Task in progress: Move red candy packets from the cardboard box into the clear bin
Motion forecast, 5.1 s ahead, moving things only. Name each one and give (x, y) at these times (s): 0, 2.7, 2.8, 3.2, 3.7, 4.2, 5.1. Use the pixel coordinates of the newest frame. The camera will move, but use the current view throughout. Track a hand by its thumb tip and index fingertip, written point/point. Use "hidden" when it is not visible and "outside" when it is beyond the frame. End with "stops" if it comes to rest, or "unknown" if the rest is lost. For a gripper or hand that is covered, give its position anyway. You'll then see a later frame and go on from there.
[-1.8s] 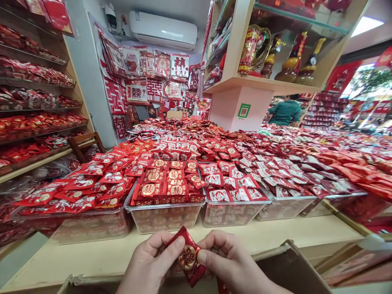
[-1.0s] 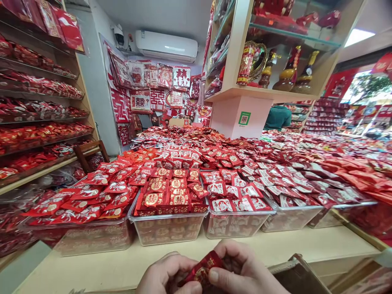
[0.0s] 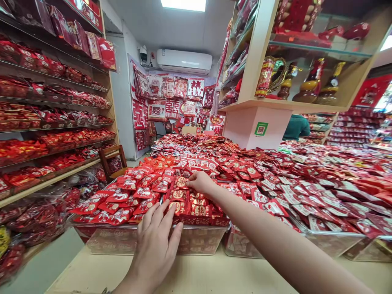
red candy packet with gold emblem: (182, 182) (200, 181) stops
red candy packet with gold emblem: hidden (226, 290) (226, 266) (212, 186) stops
right hand: (187, 185)/(188, 189) (240, 292)/(238, 274) (239, 258)/(238, 245) (210, 186)/(210, 183) (214, 191)/(212, 192) (220, 204)/(222, 203) (222, 202)/(221, 200)

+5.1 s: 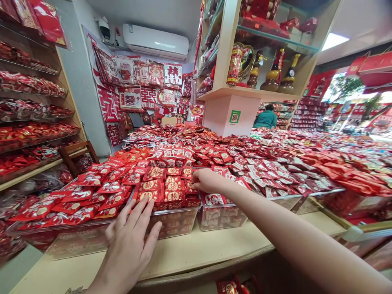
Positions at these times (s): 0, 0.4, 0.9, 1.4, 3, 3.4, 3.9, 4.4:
red candy packet with gold emblem: hidden hidden hidden hidden (201, 189) (179, 172) (172, 174) (166, 180)
left hand: (155, 221)/(153, 201) (157, 223)/(156, 204) (182, 269)/(196, 261) outside/(214, 282) (169, 243)/(168, 227) (160, 239)/(164, 229) stops
right hand: (194, 188)/(194, 186) (201, 197)/(200, 199) outside/(233, 288) unknown

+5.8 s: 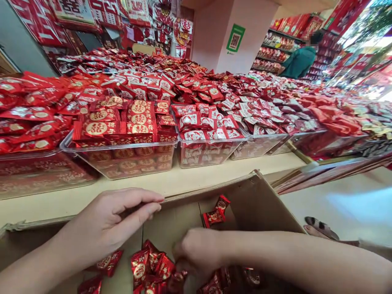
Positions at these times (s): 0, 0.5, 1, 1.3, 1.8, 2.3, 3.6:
red candy packet with gold emblem: (178, 279) (164, 223) (166, 160) (148, 92) (143, 108) (147, 104) (156, 109)
left hand: (157, 211)/(166, 204) (171, 211)/(179, 213) unknown
right hand: (184, 276)/(186, 273) (175, 209)/(184, 216) (173, 148)/(177, 154) (155, 89)/(155, 94) (146, 100)/(148, 105) (148, 100)/(149, 99) (158, 111)/(162, 111)

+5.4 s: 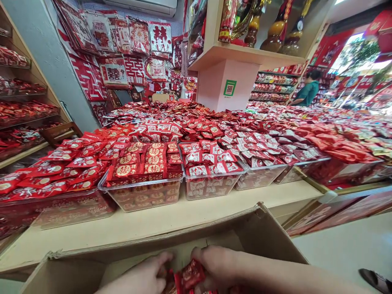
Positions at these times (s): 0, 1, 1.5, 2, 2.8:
red candy packet with gold emblem: (192, 274) (179, 235) (182, 225) (180, 218) (136, 194)
right hand: outside/(194, 269) (190, 261)/(179, 242) (193, 224)/(197, 208) (191, 211)/(189, 198) (137, 187)/(155, 189)

